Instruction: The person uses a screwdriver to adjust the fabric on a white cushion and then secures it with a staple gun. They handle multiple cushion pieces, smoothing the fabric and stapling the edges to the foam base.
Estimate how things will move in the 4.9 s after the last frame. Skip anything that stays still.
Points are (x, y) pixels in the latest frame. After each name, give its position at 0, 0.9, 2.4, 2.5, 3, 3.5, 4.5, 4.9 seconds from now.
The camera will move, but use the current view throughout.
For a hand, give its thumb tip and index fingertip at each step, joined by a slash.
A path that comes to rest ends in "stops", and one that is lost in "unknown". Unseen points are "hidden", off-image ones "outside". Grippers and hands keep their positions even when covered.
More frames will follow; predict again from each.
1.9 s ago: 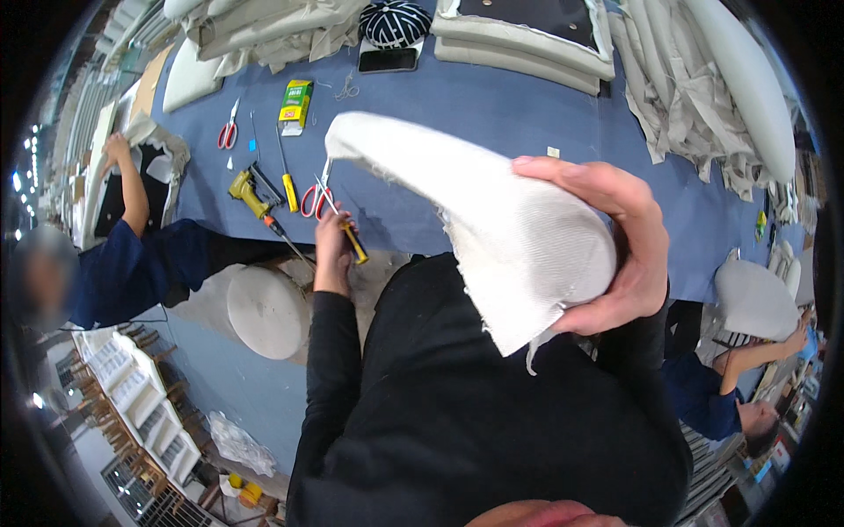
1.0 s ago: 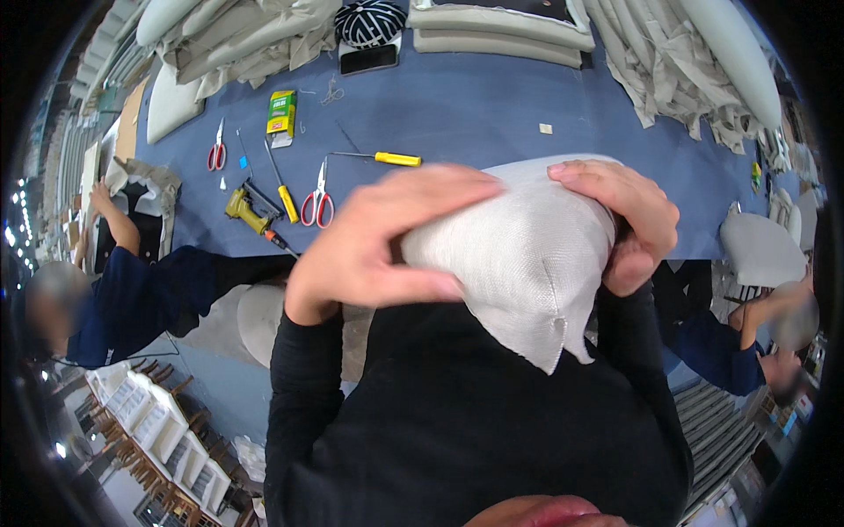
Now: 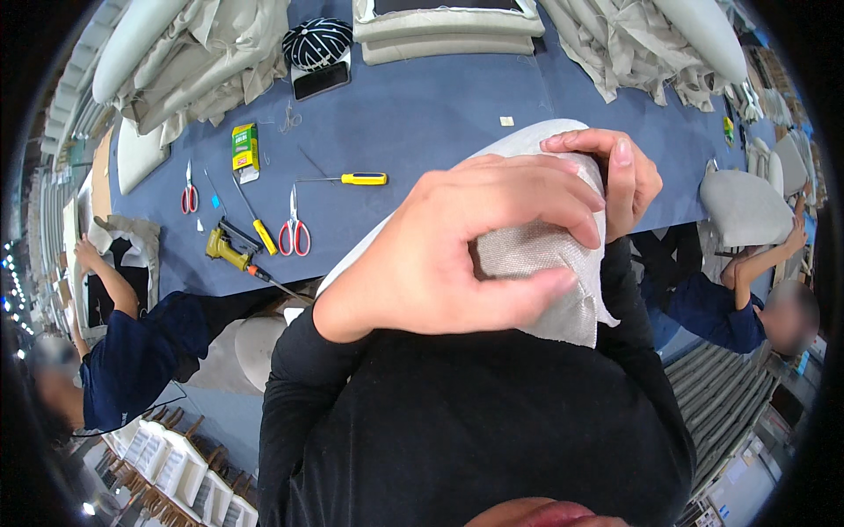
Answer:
white fabric-covered seat cushion: (508, 237) (500, 258) (439, 153) (438, 156) (451, 149) (454, 144) (459, 163) (449, 168)
yellow and black screwdriver: (350, 179) (349, 173) (434, 208) (428, 204) (407, 242) (386, 268) (374, 298) (373, 300)
left hand: (547, 288)/(578, 237) (368, 182)/(369, 180) (445, 225)/(436, 200) (439, 225)/(434, 201) (409, 265)/(397, 237) (386, 289)/(374, 255) (376, 316)/(353, 282) (378, 312)/(358, 279)
right hand: (623, 143)/(567, 141) (570, 414)/(543, 334) (520, 60)/(514, 70) (523, 92)/(510, 71) (544, 220)/(566, 140) (541, 246)/(552, 166) (506, 266)/(585, 121) (496, 285)/(573, 135)

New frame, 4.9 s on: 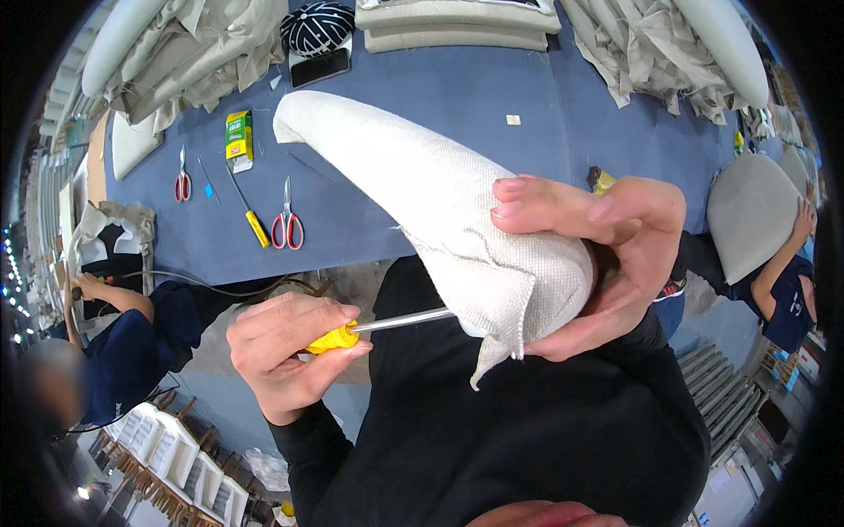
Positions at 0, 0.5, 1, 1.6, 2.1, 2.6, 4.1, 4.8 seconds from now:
white fabric-covered seat cushion: (448, 211) (443, 211) (443, 207) (495, 185) (492, 203) (483, 209) (561, 323) (557, 323)
yellow and black screwdriver: (363, 328) (359, 314) (353, 315) (250, 275) (346, 175) (274, 97) (382, 194) (382, 194)
left hand: (368, 342)/(347, 309) (364, 326)/(344, 294) (357, 328)/(334, 295) (249, 285)/(250, 255) (305, 130)/(323, 126) (294, 82)/(286, 111) (562, 400)/(646, 290) (567, 377)/(618, 316)
right hand: (489, 329)/(598, 198) (495, 331)/(607, 189) (494, 318)/(602, 187) (565, 292)/(598, 248) (624, 300)/(646, 223) (667, 263)/(638, 207) (646, 335)/(623, 259) (632, 333)/(616, 270)

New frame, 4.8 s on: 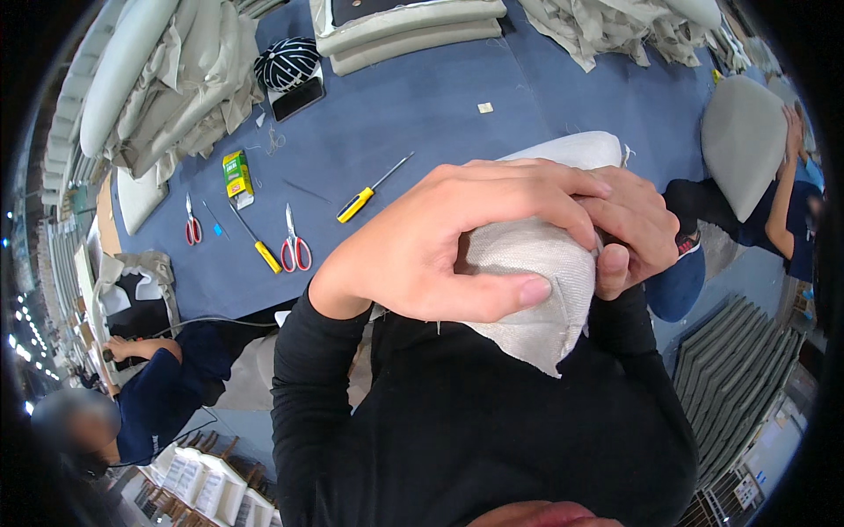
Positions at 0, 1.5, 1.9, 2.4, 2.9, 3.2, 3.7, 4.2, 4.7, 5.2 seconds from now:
white fabric-covered seat cushion: (514, 257) (495, 200) (454, 151) (460, 149) (453, 155) (451, 159) (500, 150) (483, 41) (395, 140) (394, 145)
yellow pneumatic staple gun: (591, 158) (591, 158) (591, 158) (591, 158) (591, 158) (591, 158) (591, 158) (591, 158) (589, 154) (533, 144)
left hand: (532, 307)/(581, 237) (359, 192)/(363, 176) (377, 184)/(353, 157) (390, 131)/(372, 110) (392, 128)/(372, 109) (372, 125)/(349, 109) (372, 129)/(377, 130) (462, 68)/outside (344, 184)/(327, 102) (431, 4)/(415, 34)
right hand: (602, 251)/(572, 197) (614, 138)/(591, 109) (569, 173)/(560, 171) (555, 162)/(531, 170) (560, 237)/(546, 230) (541, 243)/(518, 230) (613, 172)/(588, 153) (524, 154)/(540, 127) (578, 170)/(591, 156) (484, 167)/(490, 113)

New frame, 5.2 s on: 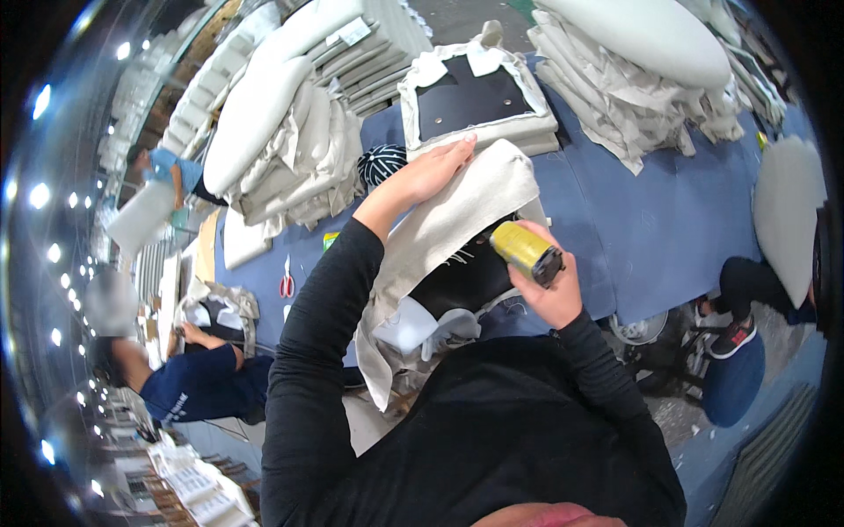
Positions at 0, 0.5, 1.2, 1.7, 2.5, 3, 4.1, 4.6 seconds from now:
white fabric-covered seat cushion: (448, 250) (453, 259) (464, 264) (467, 262) (464, 258) (459, 259) (458, 275) (462, 269)
yellow pneumatic staple gun: (526, 252) (509, 256) (564, 229) (558, 212) (555, 209) (550, 221) (562, 207) (554, 218)
left hand: (472, 140)/(470, 161) (500, 160)/(484, 133) (500, 175)/(512, 127) (502, 185)/(516, 130) (503, 181)/(494, 137) (489, 140)/(486, 149) (500, 180)/(500, 144) (499, 200)/(513, 148)
right hand: (512, 272)/(518, 228) (498, 274)/(502, 227) (531, 244)/(542, 205) (536, 221)/(547, 180) (526, 214)/(537, 181) (529, 227)/(537, 196) (538, 216)/(547, 194) (533, 223)/(543, 195)

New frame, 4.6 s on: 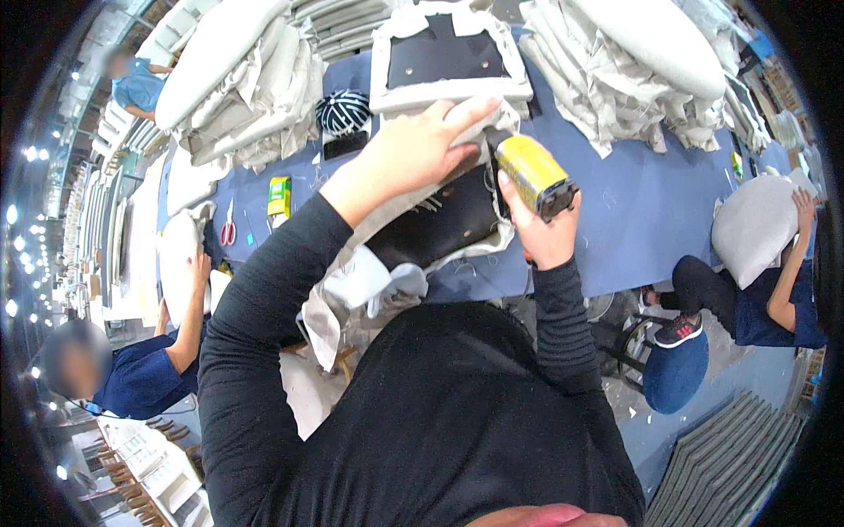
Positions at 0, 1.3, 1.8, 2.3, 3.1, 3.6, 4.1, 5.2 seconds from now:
white fabric-covered seat cushion: (422, 217) (402, 217) (396, 221) (389, 212) (385, 218) (374, 204) (377, 217) (383, 199)
yellow pneumatic staple gun: (533, 174) (491, 176) (476, 188) (469, 188) (444, 200) (424, 207) (426, 215) (397, 240)
left hand: (471, 151)/(496, 100) (436, 153)/(459, 105) (431, 170)/(465, 109) (397, 124)/(412, 126) (400, 179)/(435, 121) (390, 180)/(420, 122) (385, 188)/(411, 134) (372, 213)/(406, 137)
right hand: (505, 178)/(518, 153) (475, 186)/(488, 154) (464, 204)/(472, 169) (456, 202)/(463, 163) (439, 218)/(444, 174) (429, 226)/(430, 183) (422, 227)/(430, 180) (406, 257)/(403, 209)

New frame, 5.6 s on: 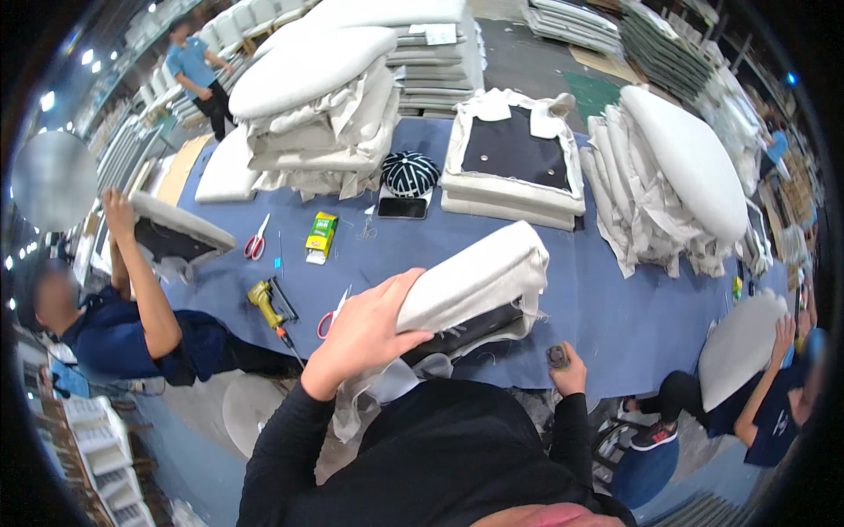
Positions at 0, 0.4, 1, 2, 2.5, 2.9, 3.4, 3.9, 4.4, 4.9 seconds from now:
white fabric-covered seat cushion: (455, 300) (443, 322) (430, 359) (401, 400) (467, 321) (462, 322) (470, 316) (473, 319) (455, 329) (455, 329)
white fabric-covered seat cushion: (178, 235) (178, 235) (178, 235) (178, 235) (178, 235) (178, 235) (178, 235) (178, 235) (178, 235) (231, 263)
left hand: (428, 337)/(423, 270) (424, 361)/(407, 295) (574, 280)/(579, 193) (307, 346)/(324, 327) (384, 339)/(390, 333) (392, 312)/(397, 308) (412, 328)/(404, 319) (409, 354)/(408, 356) (370, 335)/(366, 330) (301, 230)/(294, 217)
right hand: (551, 365)/(564, 339) (577, 279)/(575, 261) (577, 268)/(546, 250) (540, 343)/(523, 338) (545, 354)/(569, 334) (545, 351)/(569, 335) (543, 352)/(566, 336) (543, 352)/(565, 336) (549, 349)/(569, 334) (553, 345)/(572, 332)

